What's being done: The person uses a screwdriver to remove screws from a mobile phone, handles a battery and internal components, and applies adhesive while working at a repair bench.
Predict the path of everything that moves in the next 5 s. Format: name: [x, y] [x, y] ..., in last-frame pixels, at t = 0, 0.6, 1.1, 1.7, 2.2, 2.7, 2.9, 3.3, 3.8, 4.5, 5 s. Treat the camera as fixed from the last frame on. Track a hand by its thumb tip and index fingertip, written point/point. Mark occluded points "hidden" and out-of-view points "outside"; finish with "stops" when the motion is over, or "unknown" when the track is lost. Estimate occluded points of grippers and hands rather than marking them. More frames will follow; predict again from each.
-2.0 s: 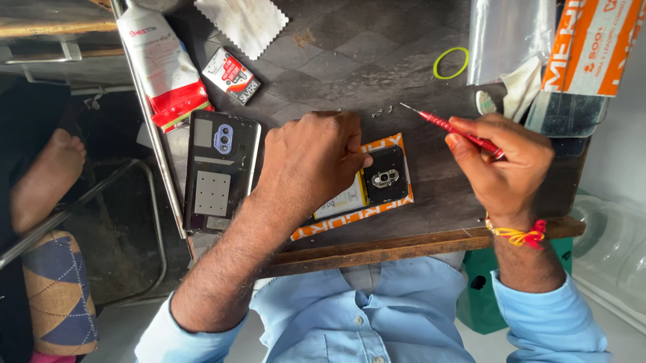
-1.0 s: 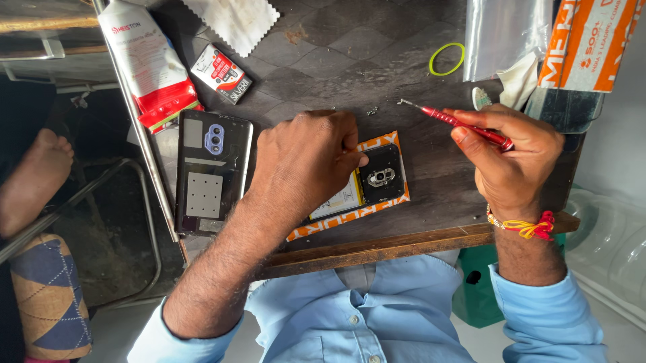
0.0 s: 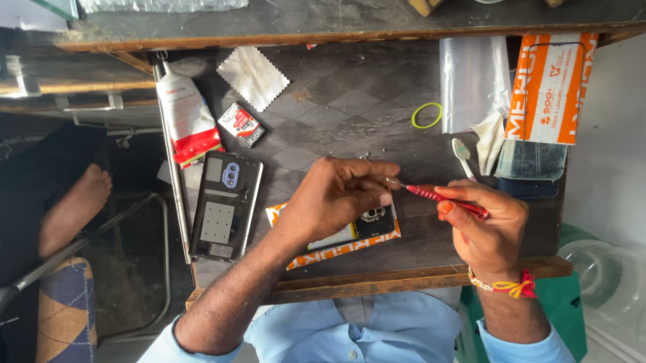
red precision screwdriver: [440, 198] [433, 202] [428, 202] [435, 206] [434, 205] [433, 202] [434, 204] [447, 236] [435, 228] stops
tiny silver screw: [389, 179] [385, 176] [384, 175] [389, 180] [389, 185] [386, 185] [386, 187] [402, 215] [392, 206] stops
left hand: [388, 197]/[398, 170] [389, 189]/[381, 172] [384, 182]/[381, 173] [385, 185]/[386, 176] [372, 188]/[385, 178] [376, 190]/[381, 182] [379, 191]/[382, 178] [370, 198]/[353, 185] [375, 202]/[358, 185] [365, 200]/[358, 186] [367, 202]/[357, 188]
right hand: [444, 208]/[446, 191] [431, 207]/[435, 193] [426, 207]/[430, 192] [435, 210]/[439, 197] [435, 210]/[437, 199] [438, 209]/[438, 198] [438, 210]/[441, 200] [455, 239]/[455, 229] [441, 230]/[443, 225] [438, 232]/[438, 224] [436, 231]/[434, 223]

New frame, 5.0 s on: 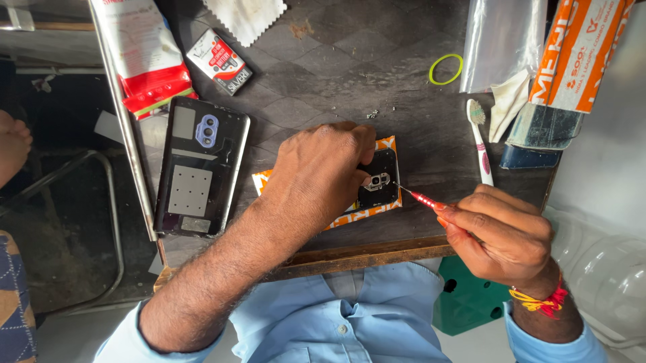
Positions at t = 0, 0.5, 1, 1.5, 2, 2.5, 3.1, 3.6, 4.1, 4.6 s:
red precision screwdriver: [442, 209] [441, 207] [437, 206] [432, 204] [426, 201] [422, 192] [422, 189] [422, 187] [419, 186] [416, 187]
left hand: [367, 177]/[356, 160] [354, 166]/[356, 158] [358, 169]/[356, 158] [349, 165]/[359, 155] [352, 160]/[361, 150] stops
right hand: [443, 212]/[445, 205] [447, 210]/[448, 206] [446, 209]/[447, 206] [446, 215]/[443, 210] [441, 216]/[438, 214] [446, 213]/[438, 200] [422, 205]/[446, 190] [428, 208]/[455, 193] [445, 205]/[444, 191] [453, 217]/[432, 198]

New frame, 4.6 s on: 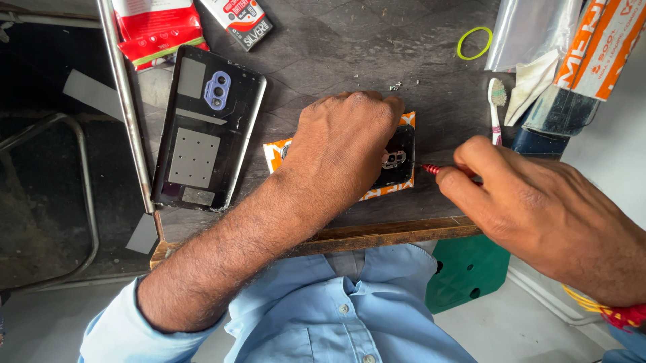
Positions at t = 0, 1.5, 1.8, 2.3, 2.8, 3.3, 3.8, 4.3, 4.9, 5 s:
red precision screwdriver: [440, 170] [438, 167] [469, 170] [474, 183] [482, 134] [473, 126] [475, 134] [447, 185] [436, 184] [437, 184]
tiny silver screw: [417, 82] [417, 82] [417, 82] [417, 82] [417, 82] [417, 82] [428, 99] [415, 154] [408, 152] [408, 152]
left hand: [371, 135]/[382, 123] [371, 134]/[379, 123] [367, 131]/[379, 123] [393, 148]/[379, 127] [391, 148]/[374, 128] [392, 148]/[372, 128] [390, 148]/[372, 127] [388, 148]/[373, 124] stops
right hand: [478, 204]/[457, 182] [471, 189]/[473, 176] [491, 197]/[500, 172] [472, 188]/[477, 177] [480, 139]/[489, 123] [469, 130]/[479, 116] [477, 138]/[485, 127] [453, 195]/[464, 177] [447, 195]/[453, 178] [448, 194]/[452, 177]

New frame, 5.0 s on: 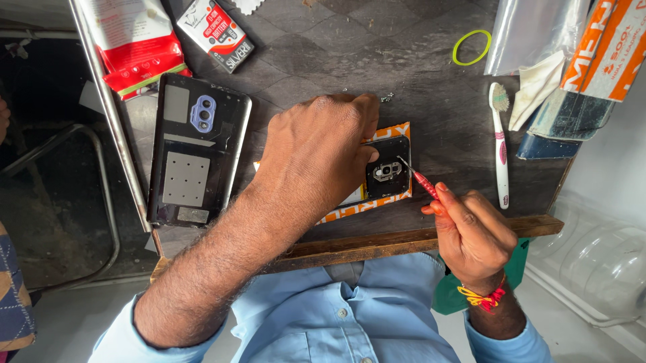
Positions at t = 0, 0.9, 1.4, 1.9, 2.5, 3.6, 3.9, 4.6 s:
red precision screwdriver: [429, 189] [430, 176] [431, 171] [442, 164] [433, 159] [489, 145] [481, 146] [441, 130]
left hand: [370, 155]/[356, 132] [385, 144]/[387, 128] [379, 145]/[386, 127] [375, 141]/[382, 124] [384, 144]/[374, 118] [381, 145]/[367, 124] [378, 153]/[364, 127] [380, 159]/[365, 134]
right hand: [442, 198]/[444, 182] [443, 187]/[439, 177] [450, 183]/[436, 173] [452, 186]/[448, 166] [462, 171]/[461, 160] [499, 154]/[519, 144] [481, 152]/[490, 144] [449, 136]/[459, 128]

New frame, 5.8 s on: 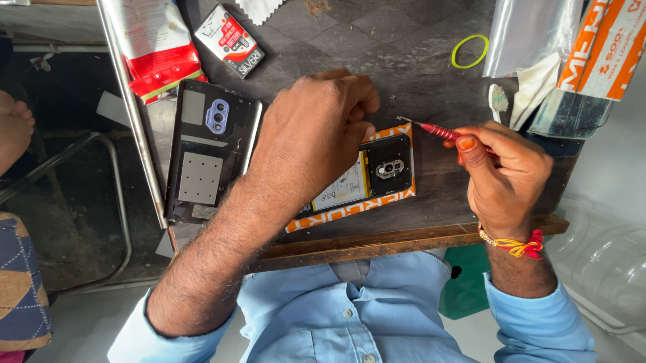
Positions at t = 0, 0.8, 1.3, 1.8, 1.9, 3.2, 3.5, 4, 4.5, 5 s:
red precision screwdriver: [446, 134] [448, 133] [451, 135] [463, 142] [463, 146] [465, 156] [472, 155] [458, 181] [450, 178] [446, 178]
tiny silver screw: [399, 117] [404, 115] [409, 119] [411, 121] [411, 128] [401, 124] [399, 135] [398, 159] stops
left hand: [368, 133]/[361, 111] [386, 115]/[386, 99] [411, 133]/[403, 115] [402, 124]/[402, 117] [399, 124]/[402, 116] [380, 134]/[386, 130] [381, 134]/[388, 125] [368, 134]/[367, 126] [363, 128]/[366, 124] [360, 128]/[367, 124]
right hand: [460, 137]/[458, 134] [466, 137]/[458, 136] [471, 136]/[455, 147] [473, 146]/[485, 136] [472, 151]/[489, 142] [457, 157]/[456, 158] [471, 153]/[468, 156] [459, 181]/[461, 176] [452, 176]/[438, 171] [445, 175]/[434, 172]

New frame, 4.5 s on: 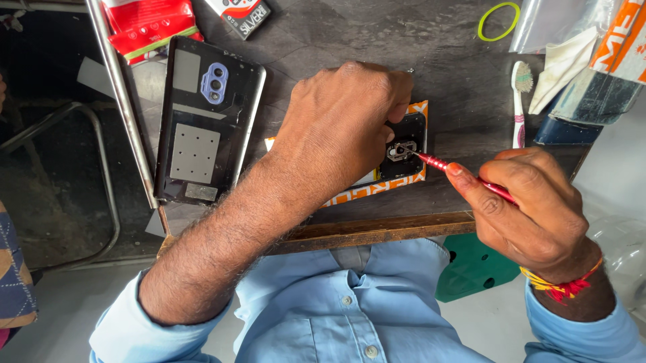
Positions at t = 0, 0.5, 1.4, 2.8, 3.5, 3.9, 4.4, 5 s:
red precision screwdriver: [466, 177] [462, 177] [459, 174] [464, 176] [415, 154] [420, 154] [414, 156] [417, 151]
left hand: [376, 120]/[380, 116] [373, 119]/[382, 116] [374, 122]/[380, 119] [375, 114]/[379, 115] [376, 111]/[385, 109] [380, 108]/[388, 99] [380, 107]/[389, 96] [377, 112]/[382, 105]
right hand: [468, 174]/[456, 169] [461, 173]/[452, 170] [456, 173]/[464, 170] [459, 164]/[455, 164] [449, 184]/[430, 160] [437, 171]/[453, 158] [426, 168]/[433, 156] [461, 177]/[460, 160]

